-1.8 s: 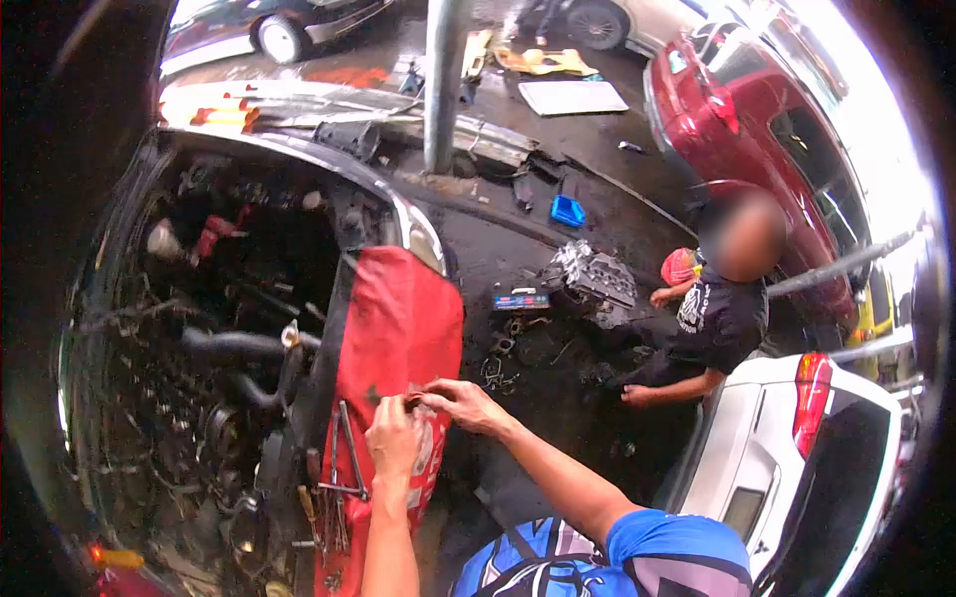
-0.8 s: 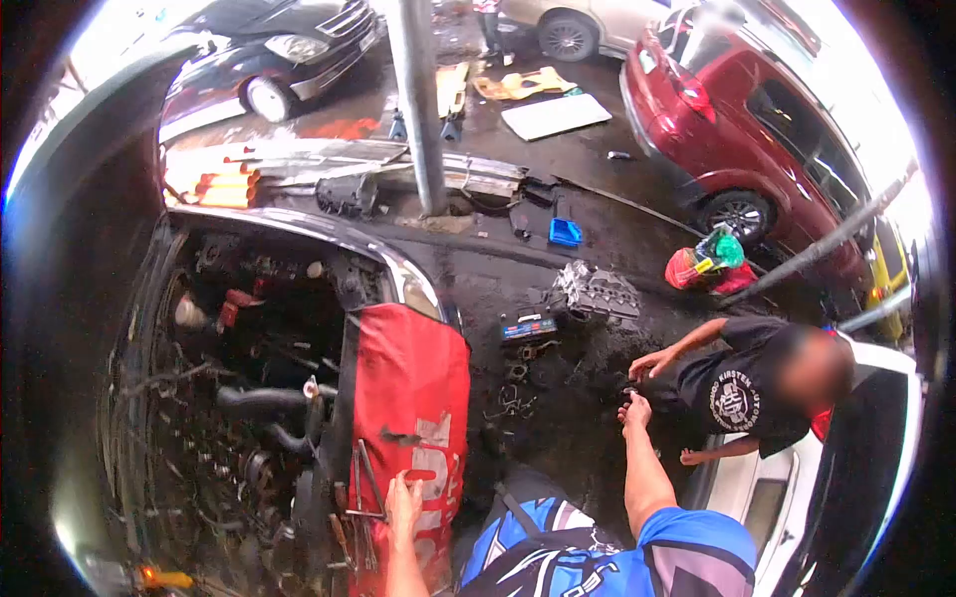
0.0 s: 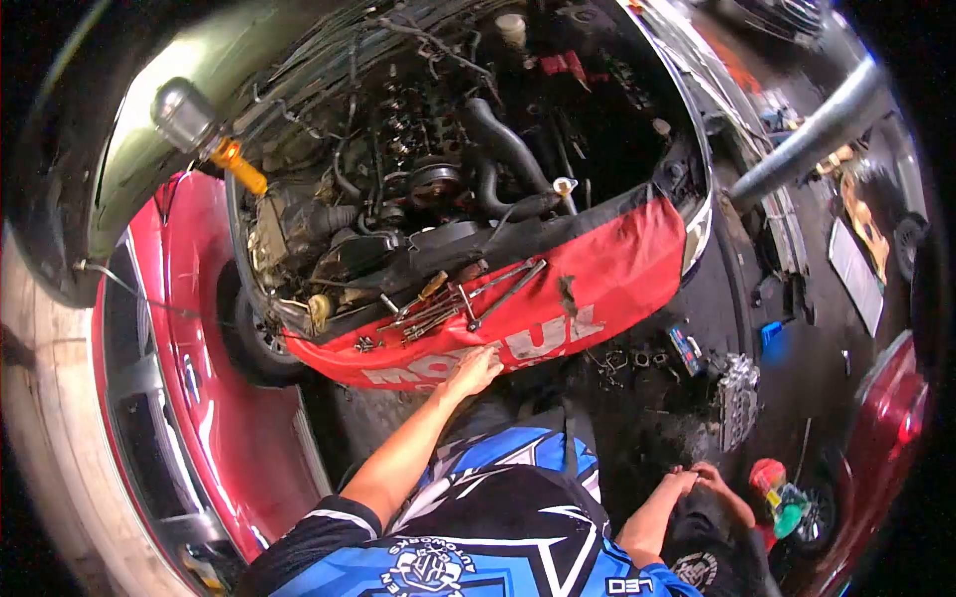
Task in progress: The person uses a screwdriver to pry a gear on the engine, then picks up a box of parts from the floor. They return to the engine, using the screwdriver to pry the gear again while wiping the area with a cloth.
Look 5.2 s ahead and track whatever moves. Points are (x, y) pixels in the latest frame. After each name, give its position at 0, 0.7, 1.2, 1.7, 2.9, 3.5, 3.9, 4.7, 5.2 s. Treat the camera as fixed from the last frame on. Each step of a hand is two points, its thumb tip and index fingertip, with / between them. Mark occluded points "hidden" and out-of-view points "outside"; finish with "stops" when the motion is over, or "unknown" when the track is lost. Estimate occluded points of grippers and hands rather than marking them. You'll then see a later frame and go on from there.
work lamp with orange handle: (215, 145) (215, 145) (215, 145) (215, 145) (217, 147) (210, 163) (188, 171) (174, 193) (193, 179)
left hand: (501, 365)/(494, 348) (396, 306)/(395, 299) (531, 365)/(537, 356) (552, 330)/(552, 322) (255, 163)/(207, 175) (226, 184)/(224, 172) (203, 192)/(208, 181) (188, 212)/(190, 207) (200, 192)/(191, 190)
right hand: (694, 471)/(688, 467) (623, 216)/(643, 207) (623, 211)/(648, 202) (621, 209)/(640, 199) (625, 209)/(643, 198) (622, 208)/(641, 198) (617, 205)/(637, 197) (621, 207)/(639, 198) (466, 87)/(467, 72)

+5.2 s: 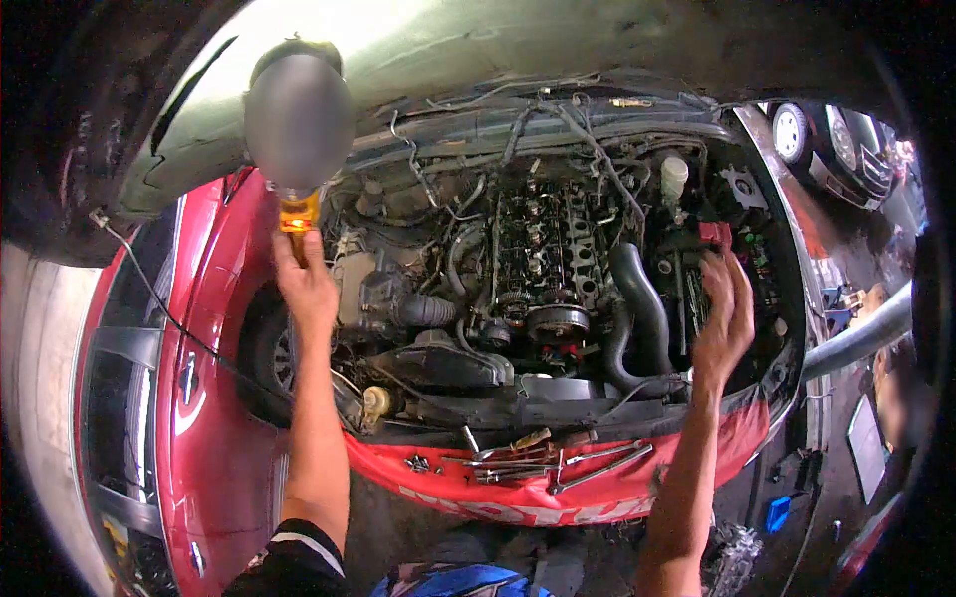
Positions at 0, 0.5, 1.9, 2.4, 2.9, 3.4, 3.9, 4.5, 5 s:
work lamp with orange handle: (299, 199) (302, 182) (441, 215) (439, 201) (467, 203) (470, 205) (470, 206) (466, 208) (460, 217)
left hand: (310, 231)/(293, 215) (304, 231)/(299, 214) (419, 242)/(408, 235) (425, 229)/(416, 225) (451, 232)/(443, 227) (457, 233)/(447, 226) (455, 238)/(444, 229) (456, 248)/(438, 234) (425, 313)/(417, 304)
right hand: (722, 287)/(723, 265) (321, 10)/outside (495, 173)/(493, 174) (466, 136)/(471, 152) (492, 126)/(490, 142) (496, 125)/(508, 130) (491, 131)/(500, 129) (504, 140)/(507, 137) (654, 278)/(659, 276)

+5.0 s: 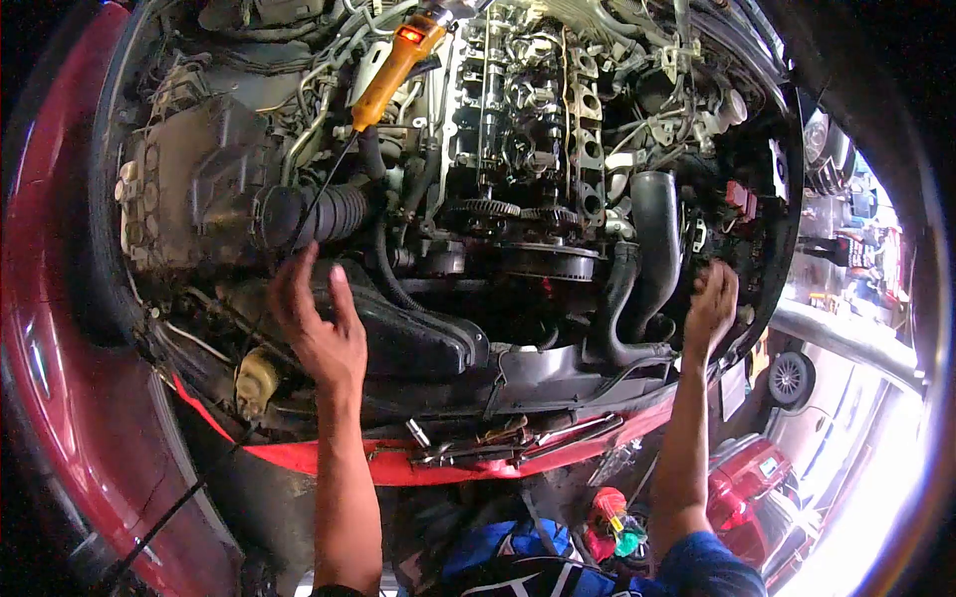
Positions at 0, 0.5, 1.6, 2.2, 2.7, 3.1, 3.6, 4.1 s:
left hand: (336, 269)/(315, 245) (419, 330)/(413, 310) (371, 428)/(361, 416) (261, 160)/(239, 132) (281, 138)/(240, 98) (281, 135)/(246, 94) (266, 133)/(230, 99) (275, 151)/(240, 117)
right hand: (715, 273)/(714, 264) (694, 376)/(712, 371) (686, 376)/(699, 372) (695, 378)/(711, 374) (692, 376)/(710, 370) (690, 375)/(708, 367) (687, 377)/(706, 371) (559, 444)/(547, 423)

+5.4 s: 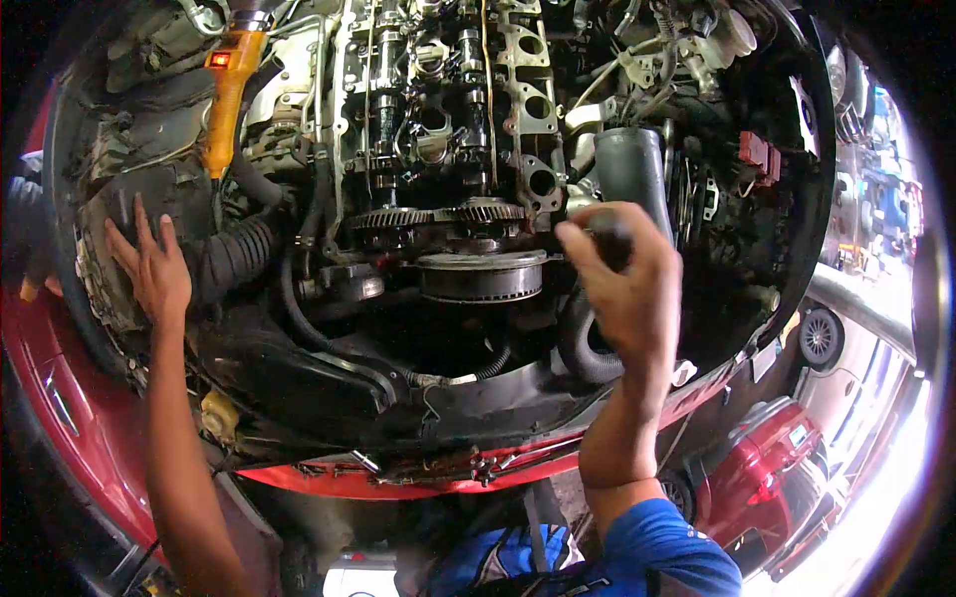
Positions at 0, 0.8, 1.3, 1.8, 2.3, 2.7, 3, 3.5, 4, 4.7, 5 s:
screwdriver with dark brown handle: (595, 233) (576, 246) (445, 531) (477, 502) (545, 292) (523, 264) (520, 270) (477, 293) (512, 278) (506, 279) (514, 283)
right hand: (578, 231)/(594, 224) (563, 257)/(578, 238) (402, 565)/(383, 545) (436, 555)/(448, 498) (731, 383)/(607, 332) (668, 306)/(568, 306) (662, 306)/(560, 321) (555, 388)/(495, 351) (632, 335)/(541, 334) (628, 320)/(535, 320) (643, 346)/(547, 341)

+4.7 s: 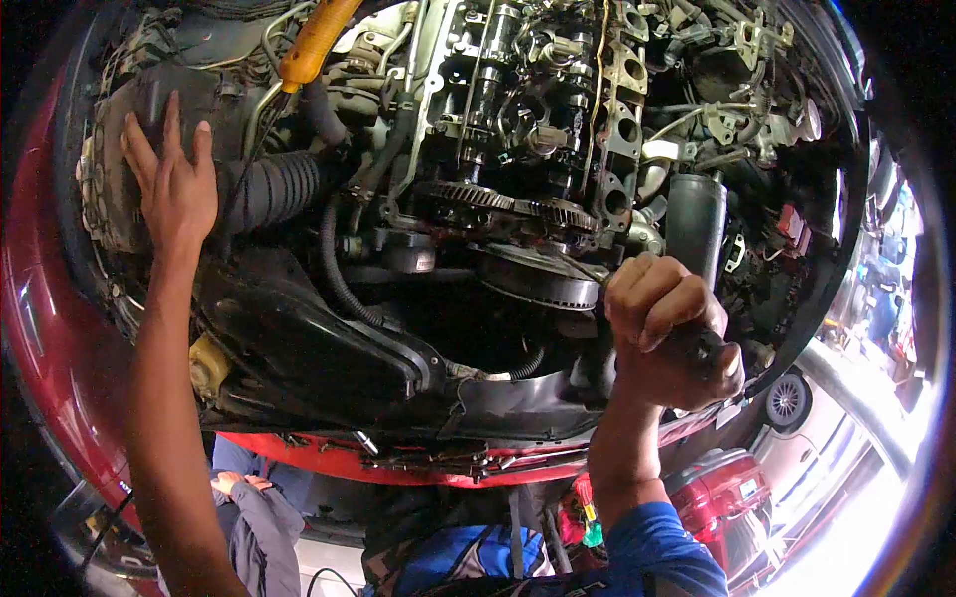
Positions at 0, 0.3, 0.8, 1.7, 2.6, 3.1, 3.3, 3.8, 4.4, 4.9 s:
screwdriver with dark brown handle: (630, 298) (628, 302) (617, 309) (603, 300) (574, 285) (629, 274) (620, 271) (605, 290) (577, 294) (572, 283)
right hand: (749, 362)/(657, 343) (748, 383)/(654, 363) (739, 403)/(633, 367) (764, 404)/(634, 366) (710, 297)/(602, 319) (791, 296)/(670, 326) (780, 282)/(662, 319) (751, 336)/(639, 343) (700, 354)/(603, 344) (704, 323)/(599, 327)

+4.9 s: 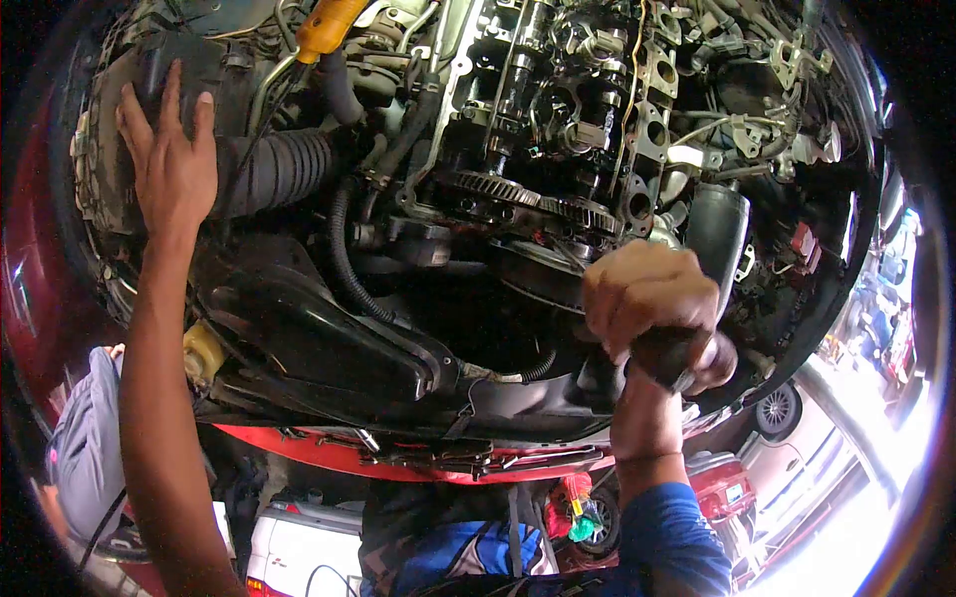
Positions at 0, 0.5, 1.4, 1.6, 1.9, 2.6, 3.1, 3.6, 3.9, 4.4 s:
screwdriver with dark brown handle: (615, 298) (677, 281) (681, 274) (686, 277) (691, 277) (713, 318) stops
right hand: (749, 354)/(635, 344) (802, 291)/(712, 322) (778, 277)/(701, 305) (779, 280)/(700, 307) (793, 286)/(717, 311) (804, 344)/(745, 347) (794, 399)/(743, 326) (785, 404)/(732, 342) (776, 423)/(725, 348) (777, 427)/(727, 352)

